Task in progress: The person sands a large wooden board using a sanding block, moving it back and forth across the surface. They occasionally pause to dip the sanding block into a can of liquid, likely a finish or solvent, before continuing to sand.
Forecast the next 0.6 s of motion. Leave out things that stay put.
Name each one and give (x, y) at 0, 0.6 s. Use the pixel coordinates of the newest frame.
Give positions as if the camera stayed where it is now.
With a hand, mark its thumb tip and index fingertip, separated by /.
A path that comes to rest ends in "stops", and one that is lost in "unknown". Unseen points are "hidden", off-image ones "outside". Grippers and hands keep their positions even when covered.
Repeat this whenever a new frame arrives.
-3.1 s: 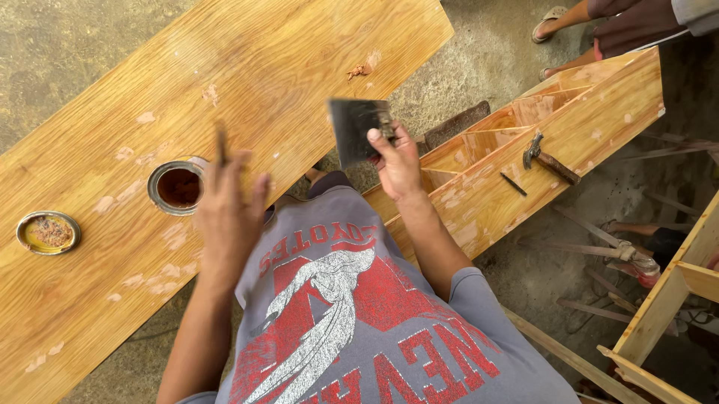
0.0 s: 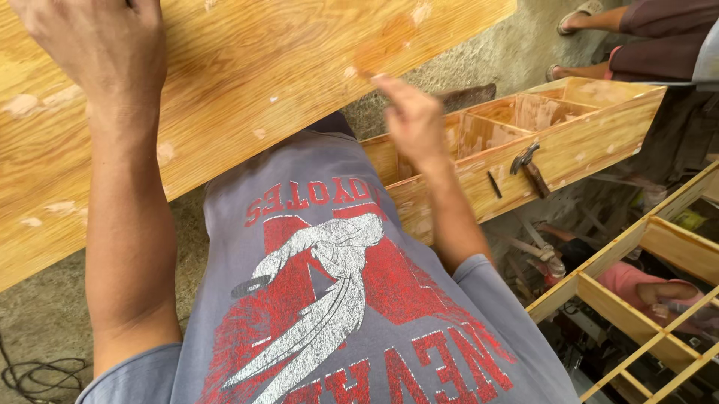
flat rectangular metal scraper: (368, 76) outside
right hand: (398, 97)/(383, 77) outside

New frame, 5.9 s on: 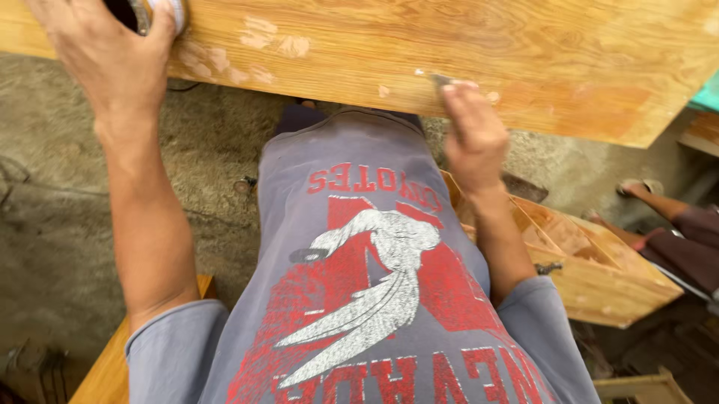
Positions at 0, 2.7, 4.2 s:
flat rectangular metal scraper: (445, 83) (451, 162) (451, 143)
open yellow can of wood filler: (152, 13) (126, 4) (273, 7)
left hand: (157, 25)/outside (135, 1)/outside (264, 12)/outside
right hand: (460, 111)/(451, 89) (446, 170)/(462, 150) (459, 149)/(469, 125)

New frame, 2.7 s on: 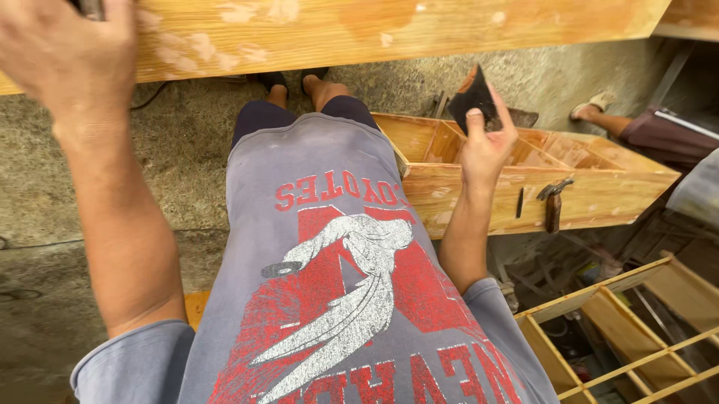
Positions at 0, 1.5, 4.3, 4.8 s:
flat rectangular metal scraper: (474, 101) (463, 83) hidden hidden
open yellow can of wood filler: (90, 7) outside outside outside
left hand: (100, 1)/outside outside outside outside
right hand: (470, 110)/(484, 85) (472, 87)/(480, 58) (465, 46)/(456, 55) (439, 81)/(432, 50)

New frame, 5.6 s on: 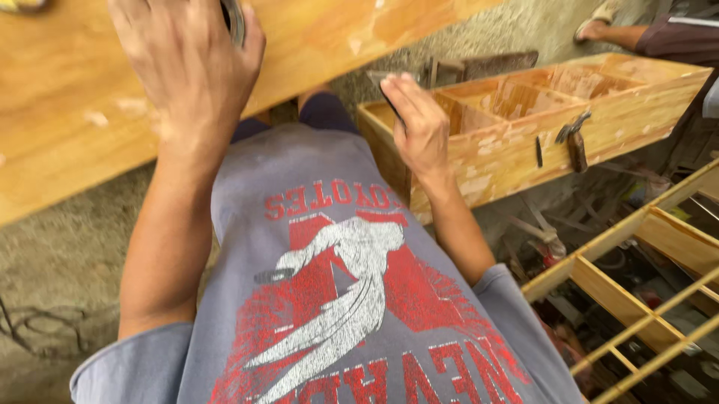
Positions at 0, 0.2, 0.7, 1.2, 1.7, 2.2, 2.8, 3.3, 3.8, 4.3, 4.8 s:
flat rectangular metal scraper: (388, 92) (384, 86) (473, 38) outside outside outside outside outside outside outside outside
open yellow can of wood filler: (228, 22) (214, 9) (214, 7) outside outside outside outside outside outside outside outside
left hand: (231, 27)/outside (231, 25)/outside (227, 28)/outside outside outside (230, 30)/(137, 11) outside outside outside outside outside
right hand: (403, 107)/(386, 80) (399, 112)/(388, 84) (479, 58)/(479, 22) outside outside outside outside outside outside outside outside

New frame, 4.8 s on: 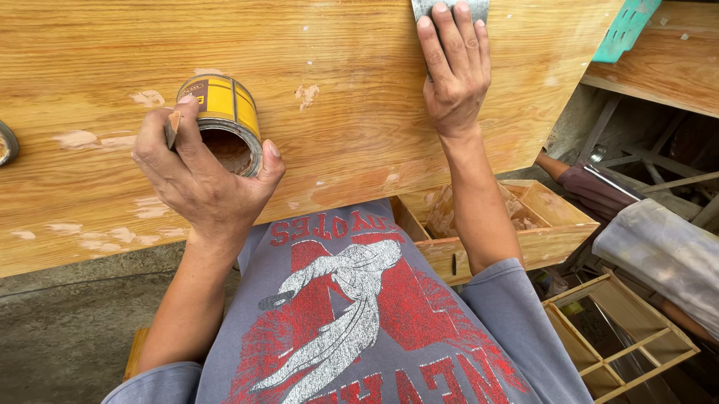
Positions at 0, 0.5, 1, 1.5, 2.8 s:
flat rectangular metal scraper: (449, 13) (437, 44) (426, 35) hidden (469, 123)
open yellow can of wood filler: (219, 123) (223, 122) (222, 127) (228, 141) (260, 107)
narrow dark putty knife: (171, 130) (170, 128) (174, 125) (177, 122) (147, 145)
left hand: (269, 147)/(191, 108) (271, 147)/(191, 103) (272, 147)/(192, 102) (269, 148)/(197, 105) (249, 128)/(243, 98)
right hand: (446, 46)/(422, 19) (437, 62)/(423, 30) (438, 47)/(429, 7) (463, 35)/(458, 45) (468, 145)/(463, 121)

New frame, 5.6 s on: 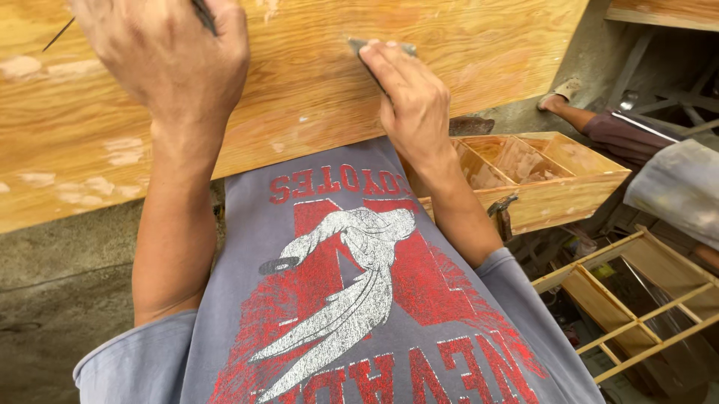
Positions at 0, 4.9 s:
flat rectangular metal scraper: (376, 58) (463, 32)
right hand: (392, 79)/(370, 47) (460, 60)/(442, 30)

